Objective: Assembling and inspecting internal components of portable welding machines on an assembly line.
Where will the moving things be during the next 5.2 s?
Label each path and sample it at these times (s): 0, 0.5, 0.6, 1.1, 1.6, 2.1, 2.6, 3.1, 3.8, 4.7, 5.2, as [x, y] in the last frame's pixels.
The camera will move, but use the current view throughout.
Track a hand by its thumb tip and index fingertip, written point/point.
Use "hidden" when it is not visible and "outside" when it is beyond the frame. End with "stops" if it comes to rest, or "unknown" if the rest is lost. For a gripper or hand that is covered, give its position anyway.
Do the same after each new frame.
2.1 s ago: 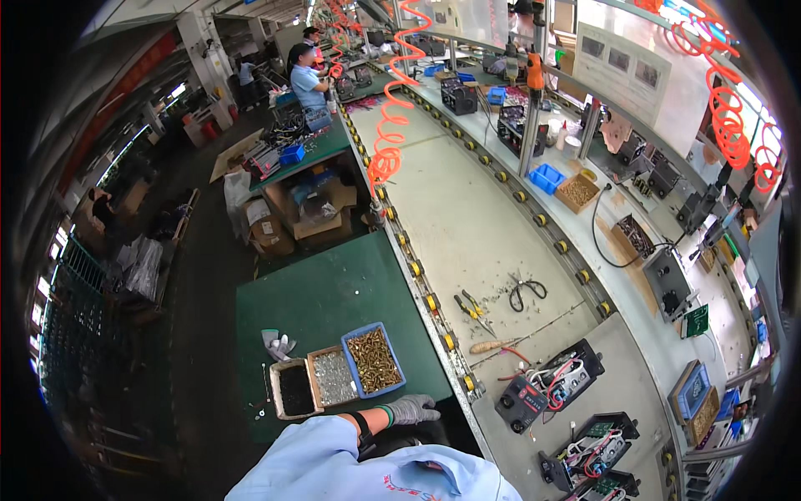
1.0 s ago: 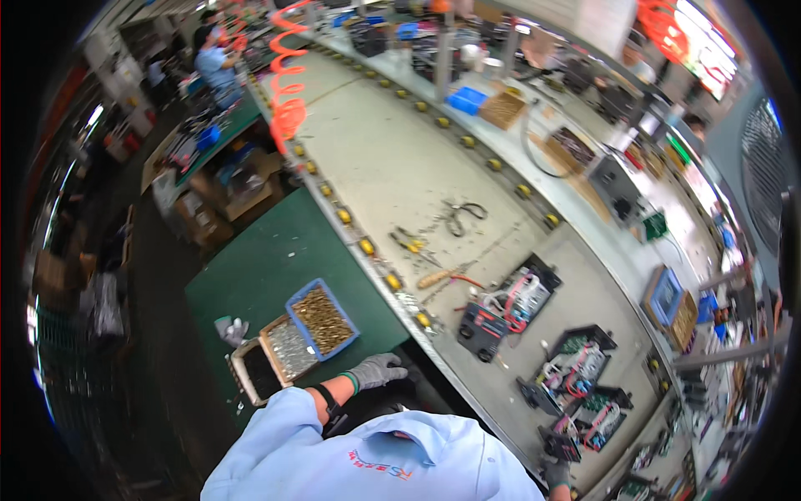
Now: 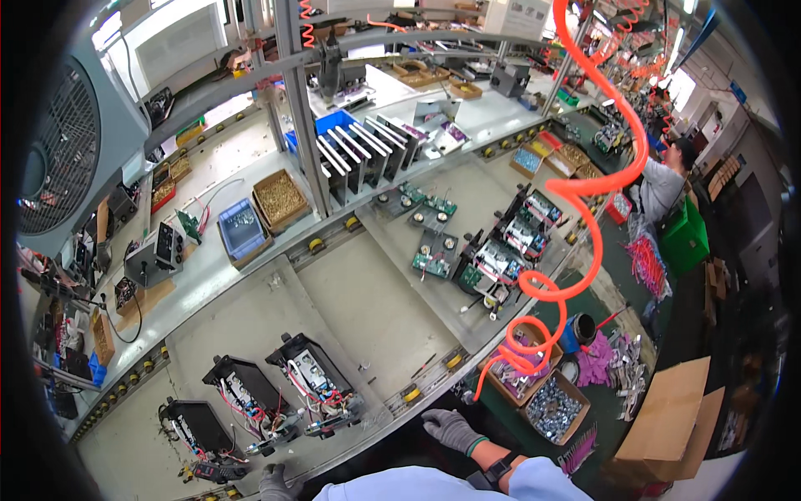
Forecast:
small blue bin of bits and parts: hidden hidden hidden [475, 402] [475, 402] [473, 404] [478, 406] [491, 444] [473, 466] stops
left hand: [303, 482]/[282, 459] [311, 488]/[287, 461] [303, 484]/[287, 463] [287, 480]/[267, 456] [284, 481]/[274, 459] [289, 482]/[267, 462] [291, 488]/[272, 465] [423, 473]/[424, 457] [458, 467]/[463, 453] stops
right hand: [424, 426]/[424, 417] [448, 444]/[450, 441] [448, 444]/[451, 440] [453, 442]/[456, 440] [473, 415]/[477, 412] [482, 407]/[479, 409] [486, 411]/[485, 411] [502, 458]/[502, 454] [497, 476]/[503, 466] [487, 478]/[490, 468] outside/[495, 478]

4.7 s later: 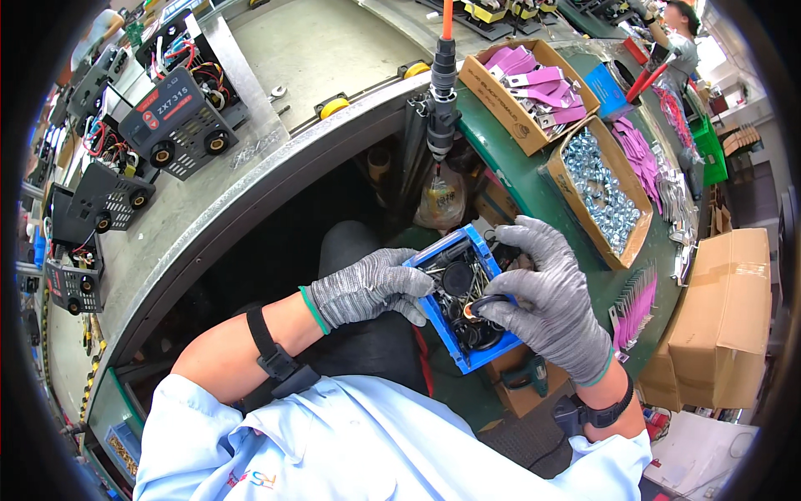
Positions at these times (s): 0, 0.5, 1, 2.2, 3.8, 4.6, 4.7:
left hand: [432, 280]/[445, 276] [429, 286]/[443, 269] [425, 283]/[437, 266] [438, 279]/[443, 280] [437, 293]/[439, 280] [443, 300]/[438, 285] [443, 300]/[438, 285]
right hand: [489, 318]/[495, 288] [479, 389]/[501, 329] [455, 395]/[479, 333] [477, 326]/[475, 311] [474, 335]/[467, 304] [479, 333]/[476, 308] [482, 327]/[480, 305]

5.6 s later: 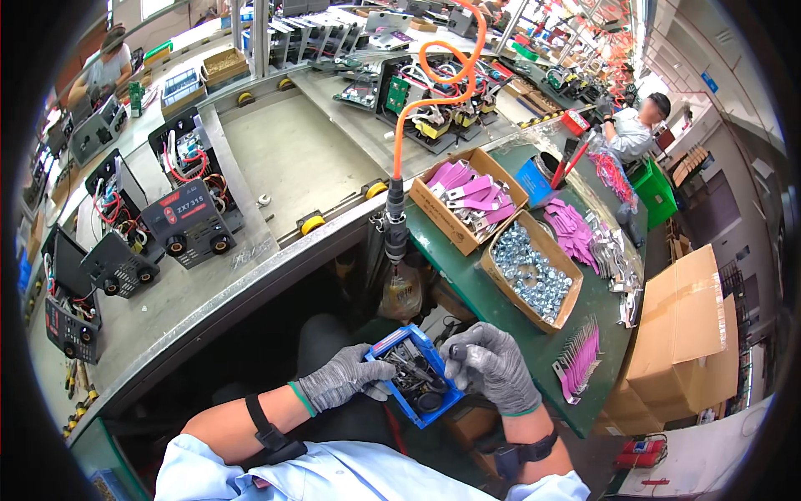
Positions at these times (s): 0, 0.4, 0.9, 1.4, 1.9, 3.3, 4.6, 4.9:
small blue bin of bits and parts: [416, 374] [406, 373] [437, 399] [445, 352] [435, 329] hidden hidden hidden
red plastic stool: [396, 428] [396, 428] [396, 428] [396, 428] [396, 428] hidden [343, 494] [349, 476]
left hand: [395, 368]/[392, 364] [384, 367]/[382, 363] [433, 392]/[425, 392] [280, 349]/[276, 345] [175, 466]/[171, 469] [232, 399]/[223, 382] outside [343, 495]/[350, 486]
right hand: [466, 352]/[457, 350] [491, 344]/[467, 348] [450, 420]/[451, 427] [439, 368]/[440, 375] [429, 337]/[431, 342] [428, 351]/[415, 352] [81, 368]/[92, 372] unknown

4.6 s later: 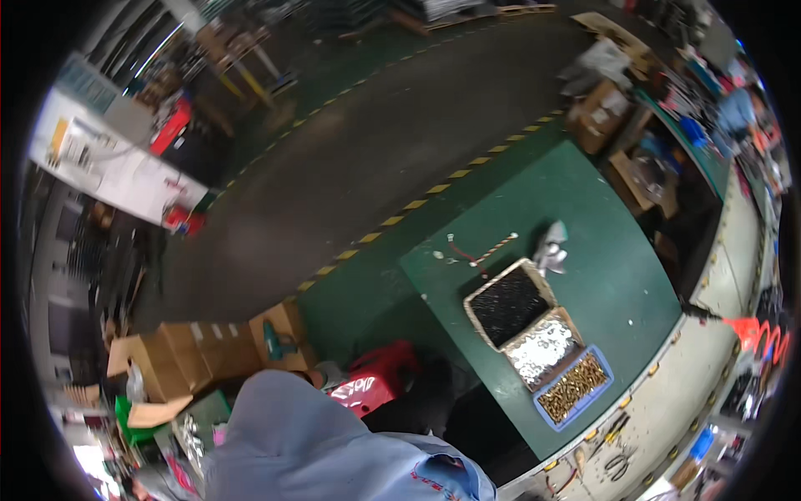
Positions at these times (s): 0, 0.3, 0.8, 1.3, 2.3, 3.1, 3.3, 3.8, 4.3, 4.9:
left hand: [364, 377]/[361, 378] [360, 404]/[357, 407] [356, 382]/[352, 389] [459, 361]/[454, 352] outside outside outside outside outside outside
right hand: [531, 500]/[521, 498] [619, 470]/[611, 464] [679, 425]/[675, 427] [610, 486]/[619, 476] outside outside outside outside outside outside

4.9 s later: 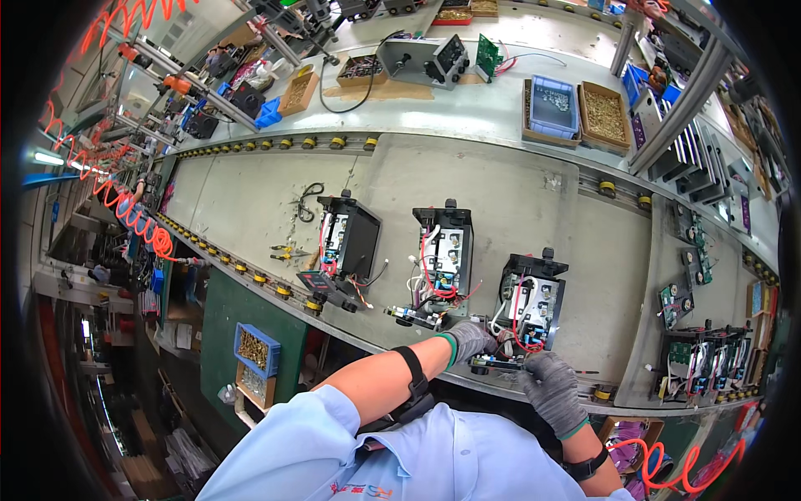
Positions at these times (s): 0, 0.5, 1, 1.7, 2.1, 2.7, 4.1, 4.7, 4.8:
open black welding machine with ZX7-315 panel: [526, 311] [527, 311] [522, 317] [521, 323] [521, 318] [526, 318] [478, 280] stops
open black welding machine with loose front panel: [342, 253] [342, 253] [342, 253] [342, 253] [342, 253] [342, 253] [368, 255] [325, 239] [321, 238]
left hand: [496, 352]/[490, 350] [503, 330]/[498, 330] [463, 365]/[461, 345] [485, 366]/[477, 354] [482, 366]/[475, 353] [483, 368]/[478, 352] [300, 288]/[309, 286] [334, 273]/[339, 267] [333, 271]/[338, 268]
right hand: [525, 376]/[528, 368] [519, 380]/[525, 370] [544, 373]/[544, 367] [534, 353]/[527, 360] [544, 342]/[538, 339] [529, 360]/[521, 368] [387, 266]/[389, 274] [360, 288]/[362, 280] [353, 286]/[355, 279]

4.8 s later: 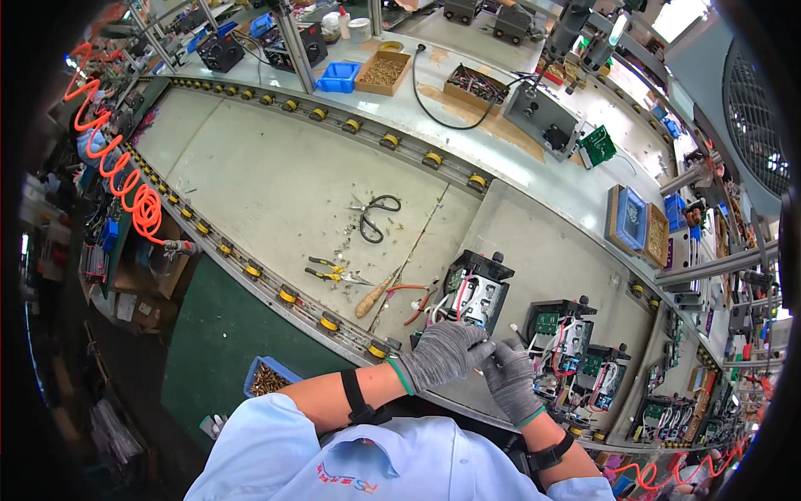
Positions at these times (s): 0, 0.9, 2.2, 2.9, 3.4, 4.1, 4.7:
open black welding machine with loose front panel: [468, 304] [469, 308] [463, 317] [461, 319] [465, 320] [466, 320] [456, 325]
left hand: [488, 349]/[479, 341] [443, 351]/[433, 345] [435, 382]/[423, 353] [435, 378]/[427, 349] [428, 379]/[421, 350] [430, 380]/[423, 350] [432, 387]/[423, 353]
right hand: [484, 359]/[486, 351] [473, 347]/[462, 337] [433, 365]/[419, 347] [442, 357]/[435, 347] [442, 366]/[438, 358] [442, 366]/[438, 359] [432, 365]/[427, 353]

